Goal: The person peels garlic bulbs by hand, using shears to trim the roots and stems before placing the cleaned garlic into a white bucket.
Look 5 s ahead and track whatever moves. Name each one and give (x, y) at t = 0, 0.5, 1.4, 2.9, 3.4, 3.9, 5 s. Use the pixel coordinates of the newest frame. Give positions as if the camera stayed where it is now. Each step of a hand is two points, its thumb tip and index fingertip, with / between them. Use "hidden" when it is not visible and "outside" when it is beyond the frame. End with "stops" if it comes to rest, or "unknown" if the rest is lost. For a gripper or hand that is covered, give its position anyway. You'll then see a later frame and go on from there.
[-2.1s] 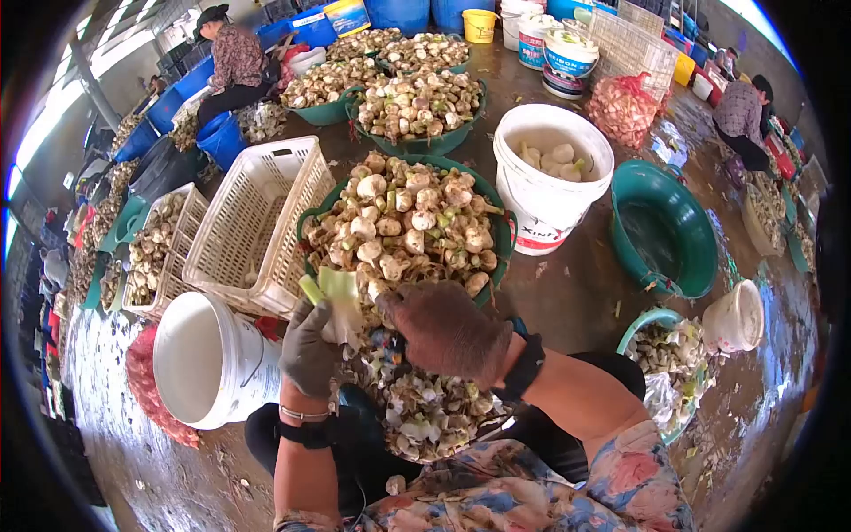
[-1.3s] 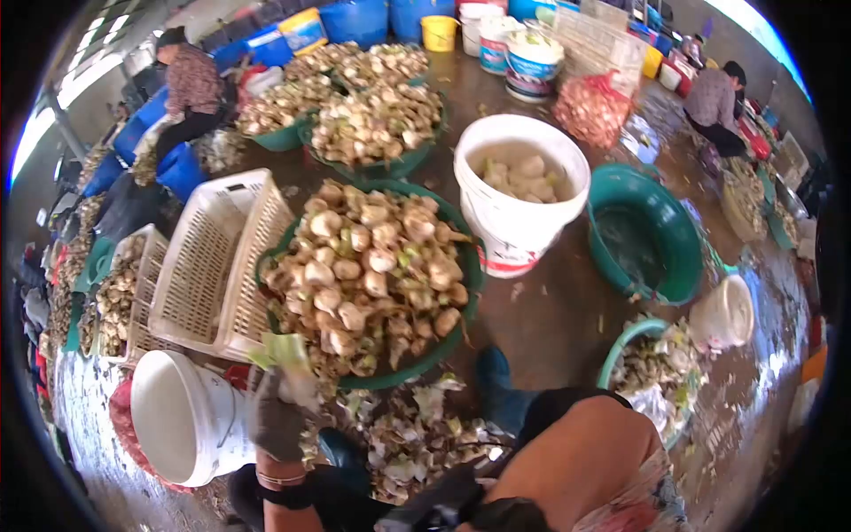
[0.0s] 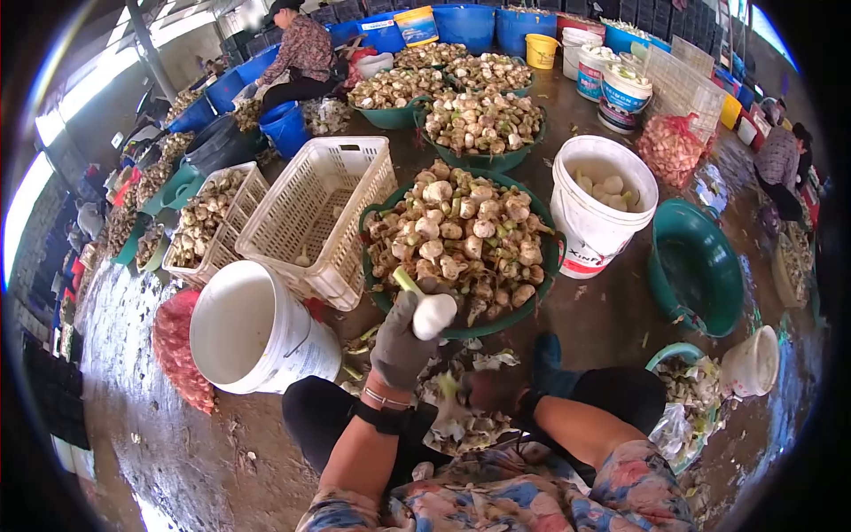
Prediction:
small dark cutting tool with red markings: (478, 322) (483, 320) (502, 298) (490, 319) (498, 324) (506, 318) hidden
garlic bulb with long green stem: (431, 313) (453, 304) hidden hidden hidden hidden hidden
garlic bulb: hidden hidden (480, 300) (464, 321) (466, 324) (474, 314) (429, 297)
left hand: (415, 300)/(435, 290) (441, 300)/(451, 290) (465, 300)/(463, 274) (483, 342)/(459, 292) (487, 346)/(467, 305) (482, 318)/(486, 310) (419, 289)/(434, 280)
right hand: (465, 394)/(469, 386) (474, 315)/(475, 288) (496, 292)/(486, 283) (483, 309)/(477, 308) (489, 318)/(482, 319) (497, 321)/(490, 307) (474, 368)/(474, 347)

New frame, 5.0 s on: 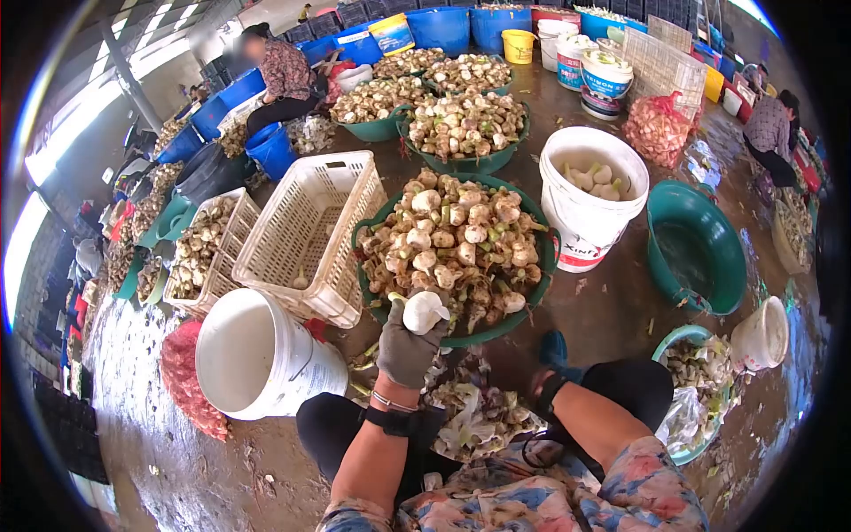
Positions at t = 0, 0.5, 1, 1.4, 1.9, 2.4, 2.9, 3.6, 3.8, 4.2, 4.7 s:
small dark cutting tool with red markings: hidden hidden (525, 235) (485, 303) (490, 319) (493, 331) (490, 340) (480, 332) (508, 235) (503, 270) (497, 307)
garlic bulb: (423, 311) (441, 309) (551, 175) hidden hidden hidden hidden hidden hidden hidden hidden
garlic bulb: hidden hidden hidden (470, 295) (470, 324) (463, 327) (470, 332) (449, 307) (517, 194) hidden hidden
left hand: (413, 304)/(426, 293) (418, 295)/(438, 292) (448, 284)/(453, 284) (463, 285)/(469, 292) (485, 343)/(462, 304) (455, 323)/(466, 318) (457, 322)/(464, 312) (442, 302)/(453, 296) (428, 283)/(443, 282) (445, 299)/(454, 299) (474, 310)/(468, 297)
right hand: (477, 376)/(475, 354) (467, 406)/(457, 387) (535, 211)/(515, 218) (484, 309)/(484, 290) (485, 317)/(481, 315) (491, 324)/(484, 321) (496, 333)/(492, 315) (473, 317)/(467, 306) (516, 221)/(498, 220) (499, 306)/(505, 302) (493, 299)/(486, 294)

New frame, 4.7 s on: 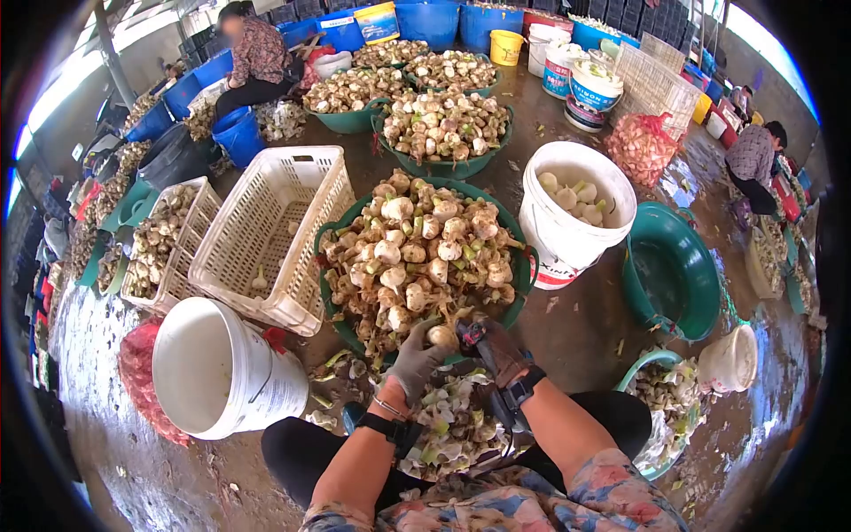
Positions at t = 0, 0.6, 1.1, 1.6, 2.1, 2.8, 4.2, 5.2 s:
small dark cutting tool with red markings: (471, 335) (459, 354) (467, 355) (464, 355) (475, 353) hidden (446, 374) (465, 340)
garlic bulb: (443, 338) (434, 363) (433, 358) (438, 374) (433, 365) (415, 364) (312, 271) hidden
left hand: (448, 341)/(441, 324) (422, 357)/(436, 345) (426, 346)/(419, 339) (440, 365)/(441, 352) (400, 351)/(427, 340) (404, 351)/(422, 338) (303, 276)/(325, 274) (455, 369)/(429, 322)
right hand: (467, 327)/(460, 319) (455, 351)/(452, 335) (468, 346)/(457, 340) (460, 353)/(455, 340) (468, 347)/(456, 341) (449, 417)/(448, 405) (446, 373)/(444, 362) (453, 337)/(452, 329)

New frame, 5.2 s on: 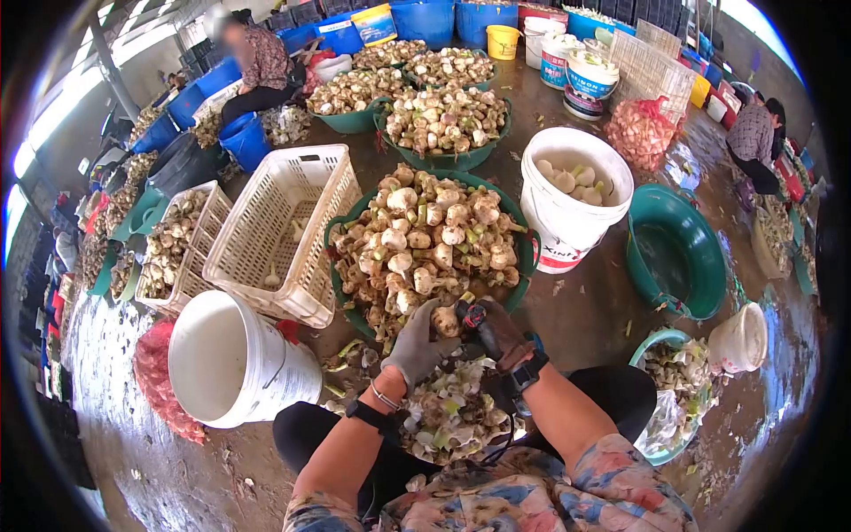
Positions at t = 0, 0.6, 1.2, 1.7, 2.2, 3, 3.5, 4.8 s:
small dark cutting tool with red markings: (469, 317) (471, 336) (458, 344) (449, 350) (453, 340) (459, 322) (457, 338) hidden
garlic bulb: (445, 321) (441, 339) (437, 371) (346, 266) (272, 236) hidden hidden hidden
small garlic bulb: hidden hidden hidden hidden hidden (440, 320) (432, 339) (420, 333)
left hand: (460, 344)/(434, 299) (436, 342)/(447, 335) (427, 350)/(437, 340) (317, 263)/(343, 255) (365, 260)/(385, 259) (446, 327)/(440, 307) (442, 346)/(428, 324) (401, 320)/(424, 316)
right hand: (458, 313)/(457, 307) (461, 341)/(451, 332) (452, 360)/(460, 353) (451, 351)/(455, 340) (471, 317)/(476, 317) (448, 327)/(442, 318) (450, 341)/(447, 331) (447, 386)/(447, 377)

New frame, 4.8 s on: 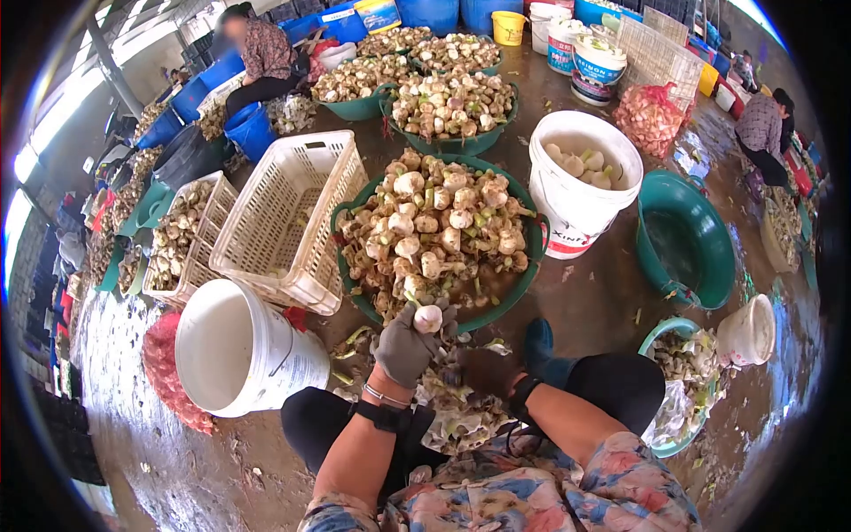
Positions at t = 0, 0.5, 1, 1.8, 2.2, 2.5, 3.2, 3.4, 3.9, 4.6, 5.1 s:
small dark cutting tool with red markings: hidden (433, 335) (442, 330) (458, 320) (449, 334) (452, 338) (442, 333) (434, 340) (447, 325) (465, 304) (453, 321)
small garlic bulb: (427, 318) (285, 279) hidden hidden hidden hidden hidden hidden hidden hidden hidden
garlic bulb: hidden hidden hidden (426, 319) (417, 329) (417, 335) (418, 289) (407, 283) hidden hidden hidden
small garlic bulb: hidden hidden hidden hidden hidden hidden hidden hidden hidden (441, 310) (415, 324)
left hand: (407, 304)/(431, 300) (276, 273)/(281, 266) (374, 266)/(367, 254) (435, 327)/(426, 307) (410, 323)/(408, 312) (421, 332)/(417, 313) (389, 284)/(414, 271) (372, 267)/(394, 258) (367, 256)/(381, 253) (456, 320)/(439, 292) (411, 320)/(422, 316)
right hand: (455, 372)/(454, 363) (435, 338)/(432, 326) (461, 307)/(462, 301) (452, 322)/(448, 319) (449, 329)/(443, 323) (444, 337)/(436, 327) (438, 319)/(434, 308) (423, 336)/(418, 330) (471, 300)/(477, 292) (457, 305)/(451, 305) (447, 314)/(438, 308)

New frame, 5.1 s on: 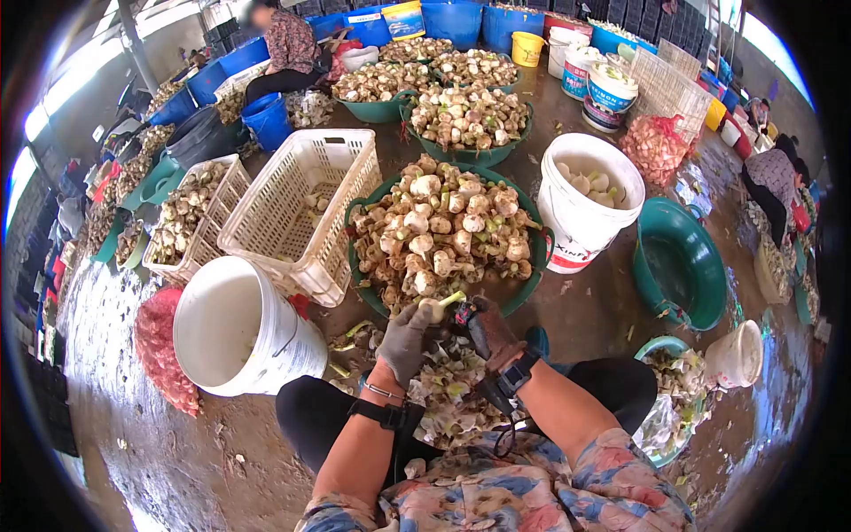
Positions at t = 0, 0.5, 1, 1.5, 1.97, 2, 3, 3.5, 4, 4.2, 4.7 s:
small dark cutting tool with red markings: (463, 315) hidden hidden hidden (476, 294) (476, 291) (462, 317) (465, 316) (472, 318) (478, 325) hidden
small garlic bulb: (431, 311) (438, 328) (436, 304) (268, 249) hidden hidden hidden hidden hidden hidden hidden
garlic bulb: hidden hidden hidden hidden (459, 299) (456, 295) (434, 317) (439, 316) (440, 311) (448, 317) (440, 309)
left hand: (429, 307)/(438, 305) (438, 316)/(448, 309) (424, 291)/(440, 282) (267, 245)/(265, 233) (426, 275)/(414, 252) (446, 286)/(432, 256) (441, 321)/(437, 307) (422, 298)/(438, 303) (435, 304)/(426, 294) (450, 314)/(447, 301) (424, 297)/(442, 288)
right hand: (458, 308)/(449, 302) (456, 328)/(455, 329) (448, 340)/(450, 328) (466, 315)/(461, 307) (470, 296)/(466, 294) (470, 294)/(465, 291) (454, 314)/(449, 314) (455, 320)/(449, 315) (465, 316)/(453, 316) (467, 323)/(456, 320) (463, 354)/(464, 340)

